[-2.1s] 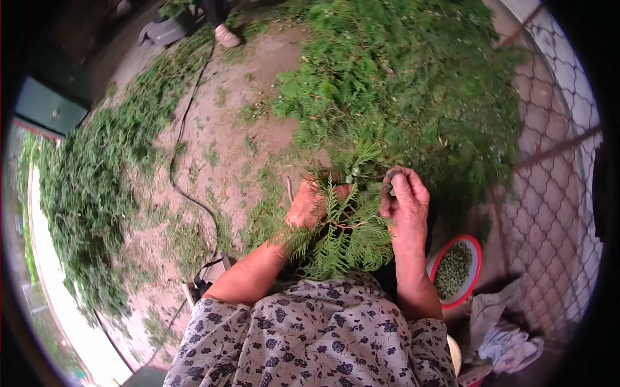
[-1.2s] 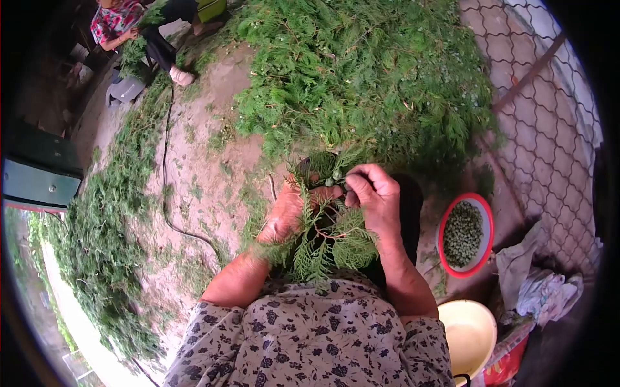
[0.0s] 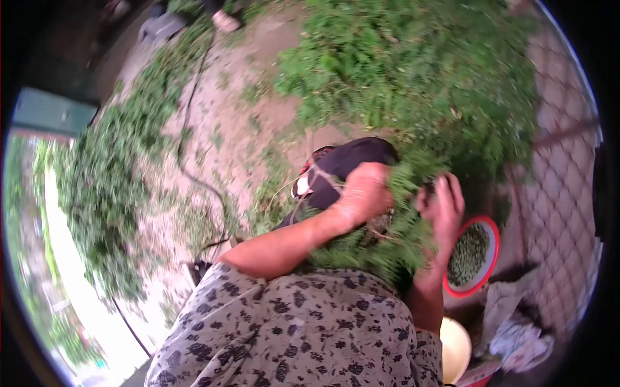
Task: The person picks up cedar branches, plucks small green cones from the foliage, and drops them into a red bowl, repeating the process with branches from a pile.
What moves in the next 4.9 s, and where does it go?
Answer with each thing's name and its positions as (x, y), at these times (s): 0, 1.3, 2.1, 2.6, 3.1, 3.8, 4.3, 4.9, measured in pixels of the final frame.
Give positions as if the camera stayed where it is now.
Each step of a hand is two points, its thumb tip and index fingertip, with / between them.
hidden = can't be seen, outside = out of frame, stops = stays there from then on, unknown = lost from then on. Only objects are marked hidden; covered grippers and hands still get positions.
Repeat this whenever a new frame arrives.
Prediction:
large forked cedar branch: (387, 221) (370, 193) (393, 214) (389, 215) (386, 200) (414, 223) (381, 214) (411, 226)
left hand: (391, 186)/(392, 183) (382, 157)/(385, 161) (410, 176)/(406, 172) (413, 184)/(408, 181) (399, 168)/(386, 181) (430, 195)/(423, 186) (384, 170)/(380, 177) (435, 195)/(426, 178)
right hand: (442, 177)/(437, 176) (491, 248)/(491, 241) (435, 204)/(447, 191) (425, 196)/(438, 186) (429, 201)/(441, 186) (449, 201)/(443, 191) (495, 236)/(493, 231) (509, 244)/(508, 237)

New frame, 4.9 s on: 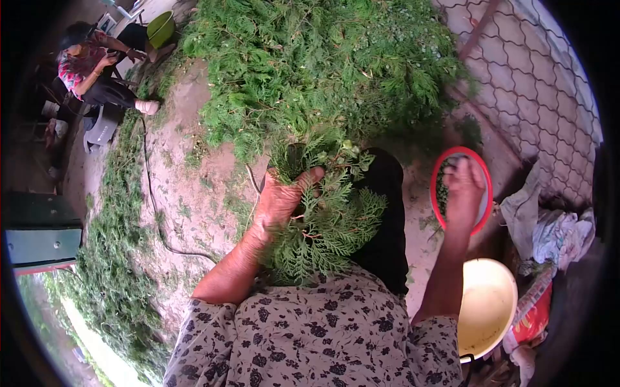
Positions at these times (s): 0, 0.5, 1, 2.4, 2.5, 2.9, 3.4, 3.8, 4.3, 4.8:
large forked cedar branch: (320, 208) (311, 211) (297, 210) (279, 207) (280, 206) (283, 210) (292, 215) (284, 208) (285, 212) (283, 215)
handful of green cones: hidden hidden hidden (371, 124) (365, 134) hidden hidden hidden (361, 145) hidden
left hand: (321, 169)/(315, 157) (315, 179)/(315, 171) (302, 175)/(298, 163) (274, 179)/(274, 175) (272, 177)/(274, 184) (279, 180)/(277, 198) (295, 186)/(290, 177) (284, 190)/(281, 189) (290, 187)/(291, 178) (276, 196)/(283, 190)
right hand: (462, 161)/(459, 155) (328, 173)/(325, 162) (361, 145)/(342, 160) (381, 124)/(373, 121) (376, 123)/(369, 120) (311, 161)/(321, 146) (324, 155)/(326, 152) (342, 152)/(340, 140) (368, 128)/(362, 133) (321, 164)/(321, 161)

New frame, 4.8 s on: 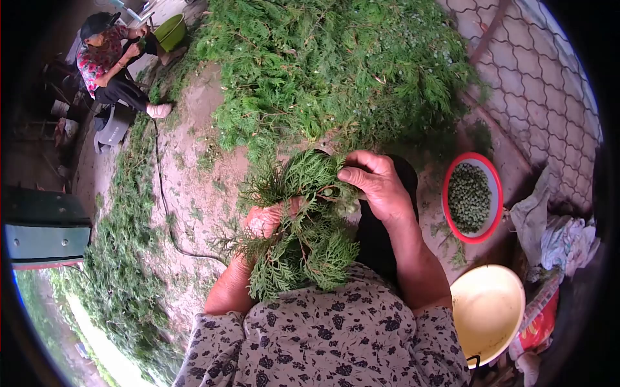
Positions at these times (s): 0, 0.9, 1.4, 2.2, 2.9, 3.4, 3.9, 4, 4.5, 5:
large forked cedar branch: (300, 221) (307, 218) (299, 210) (316, 216) (306, 215) (311, 214) (314, 219) (315, 220) (313, 219) (300, 219)
left hand: (294, 201)/(301, 195) (301, 186)/(306, 181) (288, 195)/(294, 186) (303, 196)/(311, 183) (294, 196)/(298, 187) (304, 197)/(304, 195) (304, 193)/(304, 189) (307, 190)/(305, 193) (310, 196)/(305, 193) (286, 191)/(290, 185)
right hand: (341, 171)/(340, 168) (337, 184)/(334, 179) (373, 171)/(365, 166) (366, 167)/(357, 168) (360, 175)/(357, 169) (502, 198)/(499, 191) (507, 202)/(505, 196) (495, 185)/(492, 179) (359, 175)/(351, 171) (433, 158)/(428, 154)

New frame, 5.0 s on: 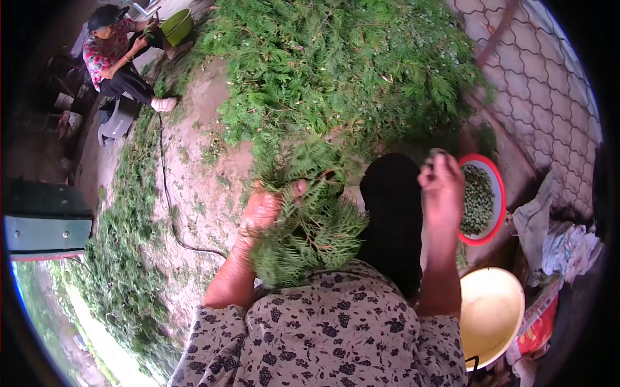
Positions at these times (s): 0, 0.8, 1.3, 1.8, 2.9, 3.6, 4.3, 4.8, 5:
large forked cedar branch: (305, 215) (176, 133) (212, 162) (243, 177) (285, 104) (322, 103) hidden hidden hidden
left hand: (292, 186)/(296, 180) (166, 107)/(184, 105) (185, 113)/(203, 97) (216, 109)/(236, 107) (311, 153)/(329, 152) (273, 132)/(278, 137) (114, 244)/(121, 250) (255, 90)/(259, 88) (305, 72)/(308, 71)
right hand: (440, 158)/(435, 153) (459, 148)/(457, 137) (356, 105)/(348, 102) (373, 106)/(366, 109) (362, 126)/(359, 118) (399, 157)/(396, 147) (409, 159)/(405, 147) (432, 155)/(432, 145) (429, 129)/(429, 124)

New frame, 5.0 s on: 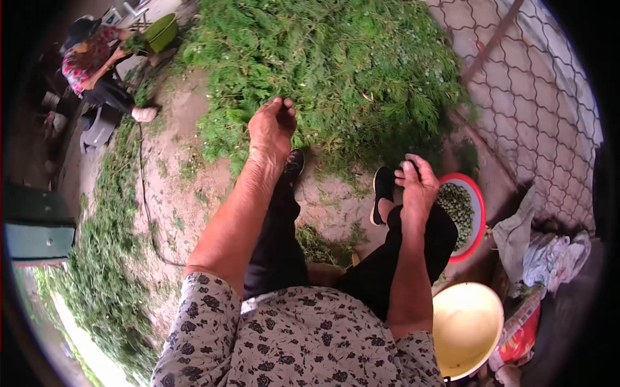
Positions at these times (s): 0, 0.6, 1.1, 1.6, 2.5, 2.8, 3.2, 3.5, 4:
left hand: (279, 101)/(281, 99) (393, 130)/(396, 132) (376, 104)/(382, 106) (352, 100)/(358, 100) (303, 94)/(311, 93) (305, 89)/(312, 88) (300, 101)/(307, 98) (295, 98)/(301, 93) (314, 107)/(321, 104)
right hand: (405, 163)/(406, 156) (368, 133)/(368, 132) (352, 134)/(356, 133) (294, 140)/(296, 133) (269, 114)/(269, 117) (273, 111)/(274, 111) (273, 136)/(270, 136) (286, 138)/(286, 138) (335, 131)/(336, 132)

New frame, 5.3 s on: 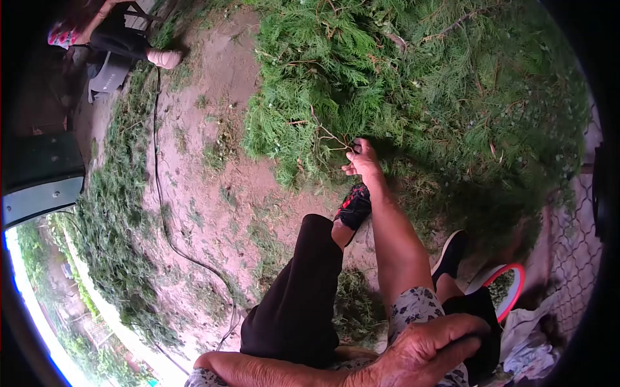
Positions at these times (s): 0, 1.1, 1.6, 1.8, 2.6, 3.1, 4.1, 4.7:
small fan-shaped cedar sprig: hidden (555, 175) (564, 231) (592, 242) (587, 260) (560, 259) (541, 298) (537, 283)
handful of green cones: hidden hidden hidden hidden (568, 298) (569, 298) (573, 296) (552, 300)
left hand: (477, 346)/(490, 331) (499, 275)/(489, 258) (532, 312)/(528, 285) (538, 325)/(543, 311) (544, 326)/(557, 285) (526, 301)/(524, 280) (538, 300)/(552, 284) (550, 290)/(535, 266)
right hand: (346, 154)/(353, 144) (525, 264)/(491, 255) (516, 333)/(506, 312) (554, 326)/(566, 316) (577, 296)/(577, 286) (555, 298)/(563, 283) unknown

